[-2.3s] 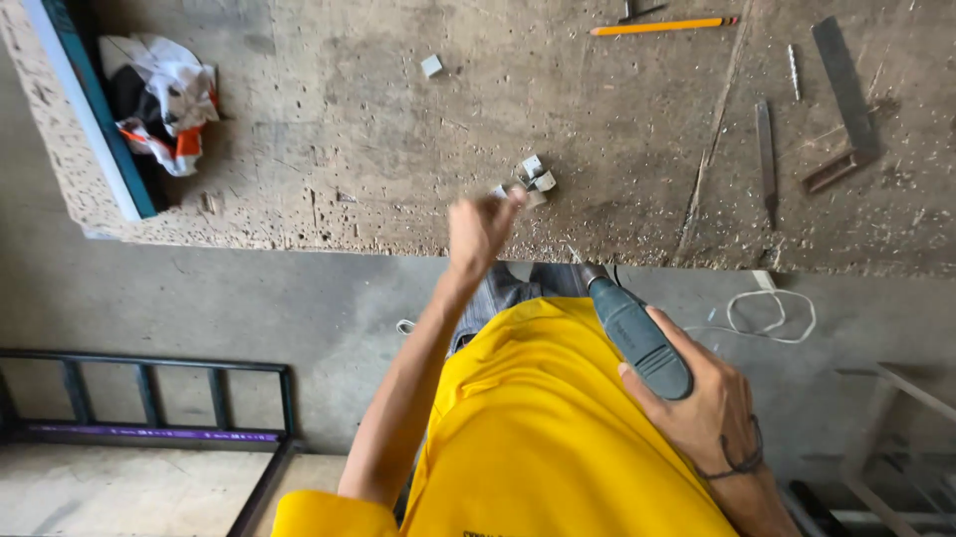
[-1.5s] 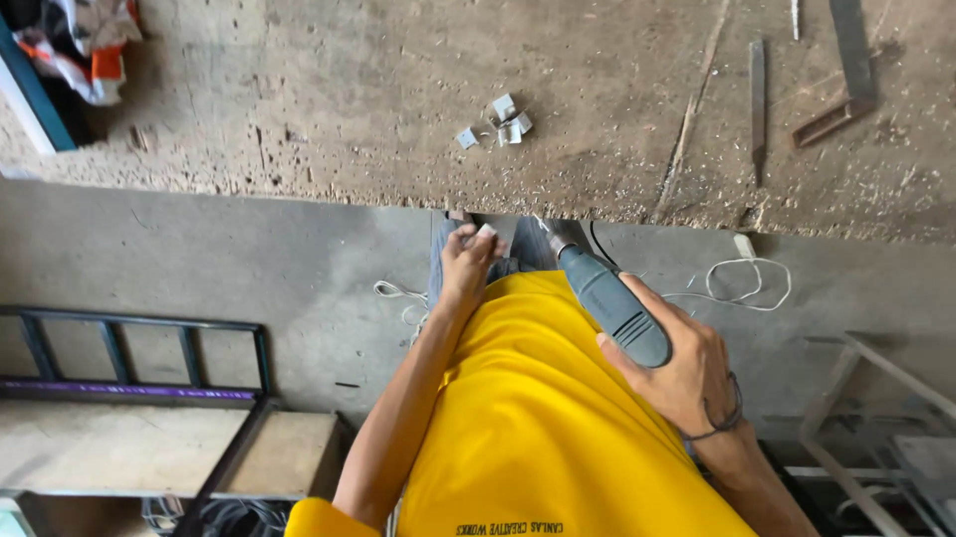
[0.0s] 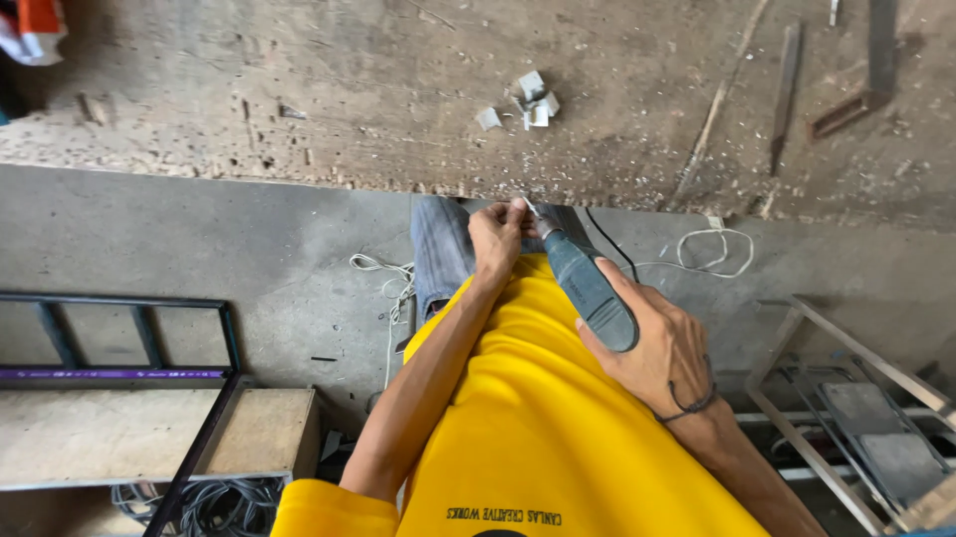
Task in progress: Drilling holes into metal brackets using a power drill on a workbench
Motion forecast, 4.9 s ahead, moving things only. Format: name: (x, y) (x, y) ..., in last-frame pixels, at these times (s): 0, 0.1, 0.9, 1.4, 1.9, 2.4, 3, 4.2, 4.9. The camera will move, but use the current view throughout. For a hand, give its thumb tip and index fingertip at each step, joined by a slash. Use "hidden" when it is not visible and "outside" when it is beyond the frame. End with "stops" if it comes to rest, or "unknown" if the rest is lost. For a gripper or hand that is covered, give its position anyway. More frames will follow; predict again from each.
teal power drill: (587, 289) (582, 289) (558, 272) (554, 278) (553, 278) (555, 279) (551, 279) (589, 286) (609, 306)
left hand: (520, 197)/(527, 209) (519, 197)/(528, 209) (518, 200)/(526, 218) (516, 200)/(525, 217) (517, 202)/(526, 218) (518, 201)/(525, 217) (517, 202)/(525, 217) (538, 210)/(543, 218) (531, 203)/(532, 204)
right hand: (583, 330)/(598, 259) (580, 330)/(595, 257) (548, 311)/(569, 235) (552, 318)/(562, 236) (552, 321)/(558, 240) (554, 324)/(556, 240) (552, 322)/(553, 240) (588, 331)/(594, 257) (601, 345)/(624, 279)

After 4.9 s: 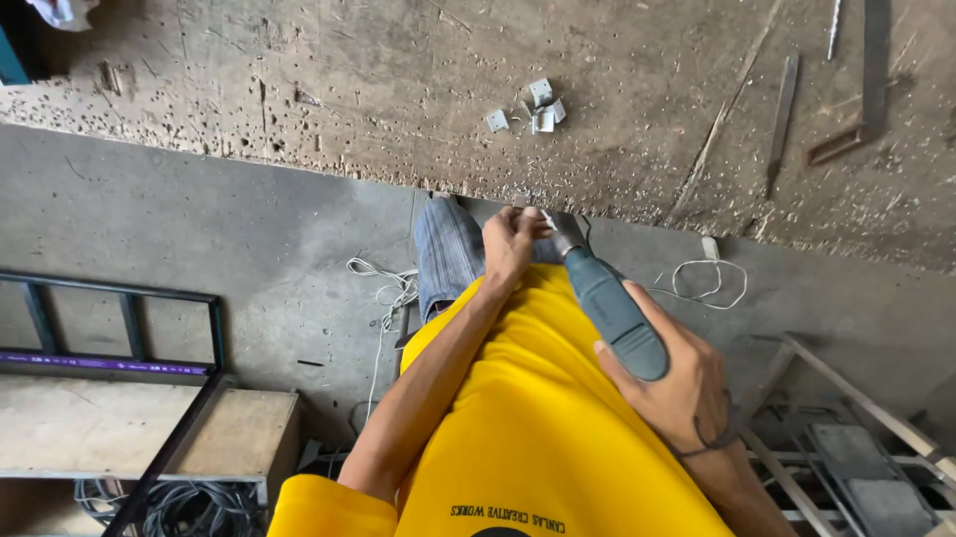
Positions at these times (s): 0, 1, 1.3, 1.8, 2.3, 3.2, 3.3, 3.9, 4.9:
teal power drill: (612, 310) (568, 291) (566, 288) (549, 280) (536, 266) stops
small metal angle bracket: (541, 218) (521, 206) (521, 205) (526, 205) stops
left hand: (537, 212)/(538, 213) (527, 194)/(541, 218) (524, 195)/(537, 219) (532, 205)/(535, 221) stops
right hand: (603, 349)/(628, 284) (566, 329)/(583, 260) (563, 327)/(579, 258) (546, 320)/(564, 246) (537, 308)/(553, 234) (533, 307)/(546, 229) (534, 307)/(549, 229) stops

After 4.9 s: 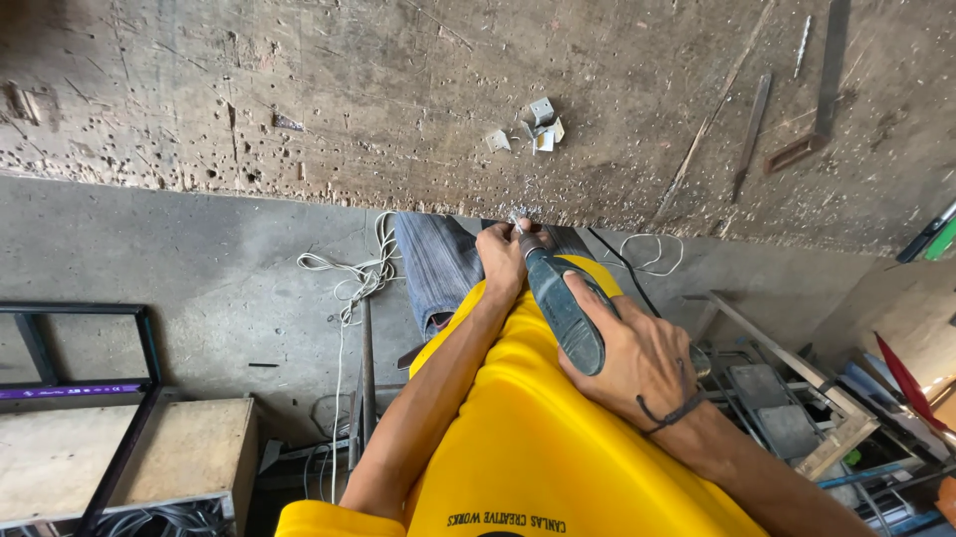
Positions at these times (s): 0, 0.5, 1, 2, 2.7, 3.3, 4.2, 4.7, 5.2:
teal power drill: (565, 310) (565, 308) (574, 308) (860, 285) (874, 181) (848, 197) stops
small metal angle bracket: (518, 221) (518, 220) (516, 216) (465, 220) (411, 161) (472, 144) (555, 121) stops
white and orange rag: (8, 8) (8, 8) (8, 8) (8, 8) (8, 8) (8, 8) (8, 8) outside (603, 233)
left hand: (523, 223)/(524, 243) (524, 222)/(525, 243) (526, 221)/(528, 238) (487, 231)/(481, 246) (421, 187)/(434, 190) (580, 126)/(568, 90) (203, 89)/(159, 28) outside (540, 311)/(547, 296)
right hand: (562, 350)/(569, 271) (564, 352)/(567, 275) (578, 354)/(580, 278) (862, 323)/(873, 282) (839, 189)/(922, 189) (847, 186)/(923, 166) (782, 203)/(841, 176) (659, 272)/(714, 245) (614, 229)/(646, 198)

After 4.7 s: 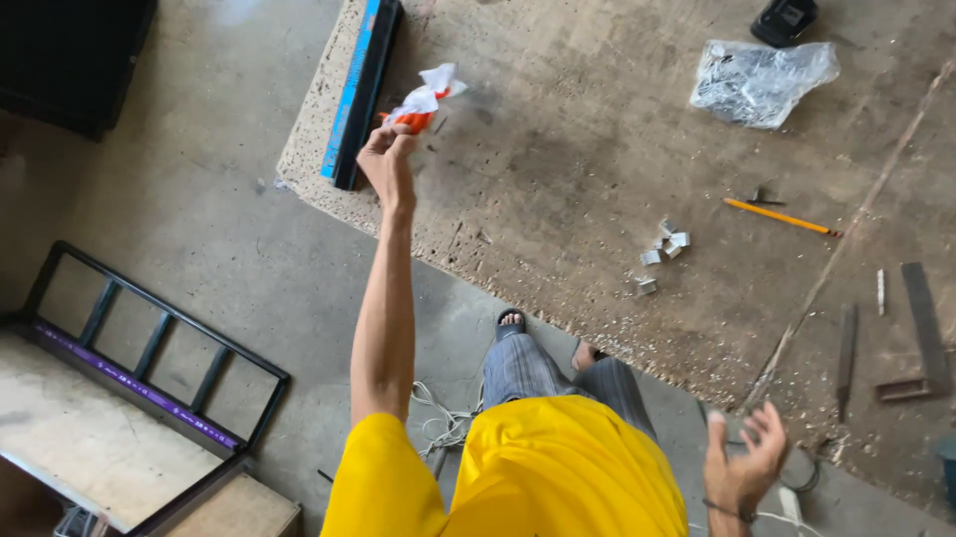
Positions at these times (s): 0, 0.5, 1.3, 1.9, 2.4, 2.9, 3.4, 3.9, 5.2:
bunch of small metal brackets: (668, 243) (668, 243) (664, 239) (688, 220) stops
white and orange rag: (421, 101) (665, 360) (820, 494) (605, 361) (601, 291) (517, 311) (466, 314) (443, 341) (748, 412)
left hand: (418, 139)/(413, 139) (598, 399)/(606, 389) (666, 250)/(666, 251) (516, 406)/(512, 402) outside outside outside (466, 533)/outside (452, 498)/(455, 495)
right hand: (717, 413)/(772, 402) (672, 351)/(705, 341) (810, 493)/(838, 477) (621, 382)/(614, 372) (617, 319)/(617, 309) (540, 320)/(526, 325) (502, 321)/(491, 311) (483, 349)/(471, 333) (767, 440)/(771, 417)

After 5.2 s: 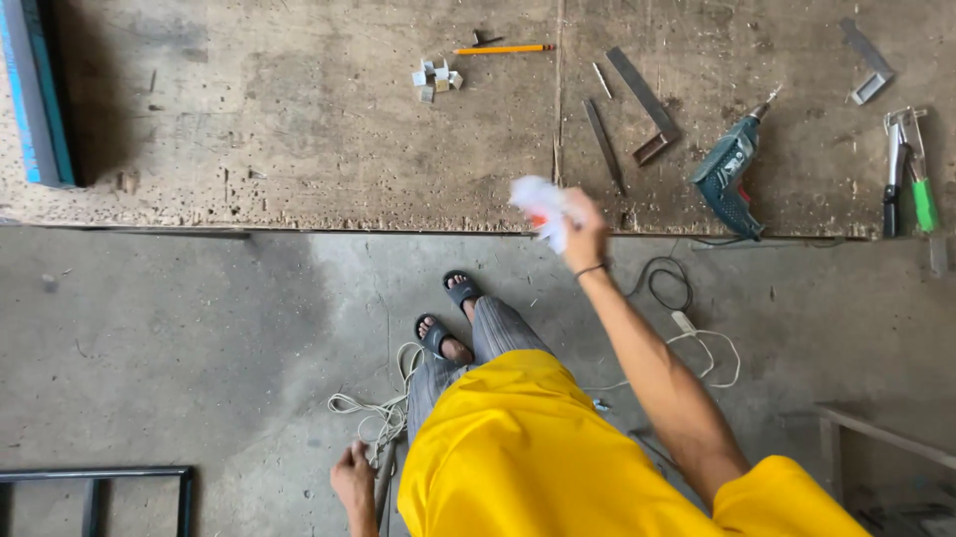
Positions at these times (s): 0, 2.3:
white and orange rag: (544, 209) (320, 62)
left hand: (360, 443)/(364, 441) (294, 51)/(298, 41)
right hand: (568, 224)/(559, 202) (544, 183)/(537, 195)

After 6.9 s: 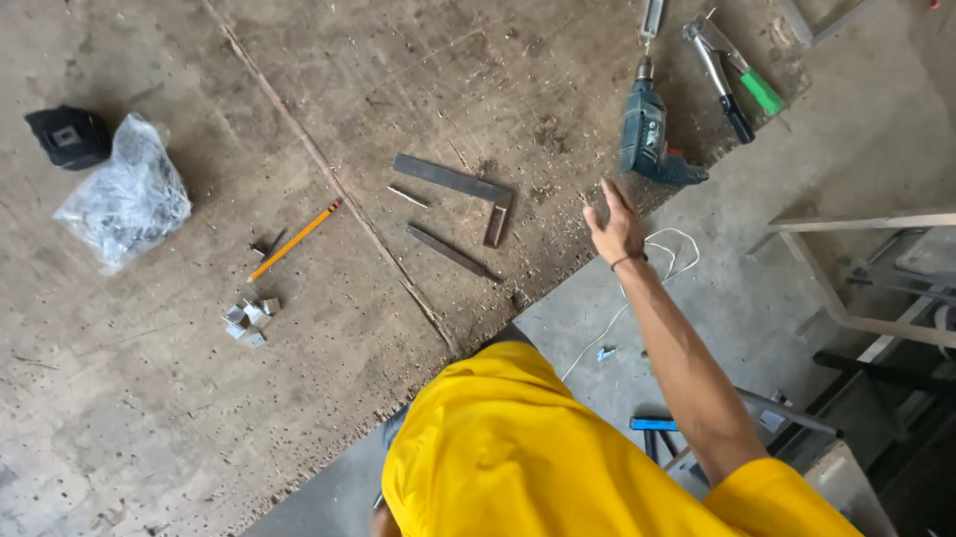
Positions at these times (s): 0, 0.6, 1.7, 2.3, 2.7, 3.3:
loose silver drill bit: (408, 197) (408, 197) (408, 197) (408, 197) (408, 197) (388, 262)
left hand: (391, 492)/(392, 480) (381, 369)/(381, 366) (425, 276)/(428, 269) (346, 199)/(333, 175) (388, 266)/(393, 250) (407, 399)/(408, 387)
right hand: (586, 206)/(601, 176) (558, 251)/(574, 218) (506, 226)/(510, 211) (486, 177)/(482, 169) (428, 208)/(426, 193) (391, 266)/(393, 267)

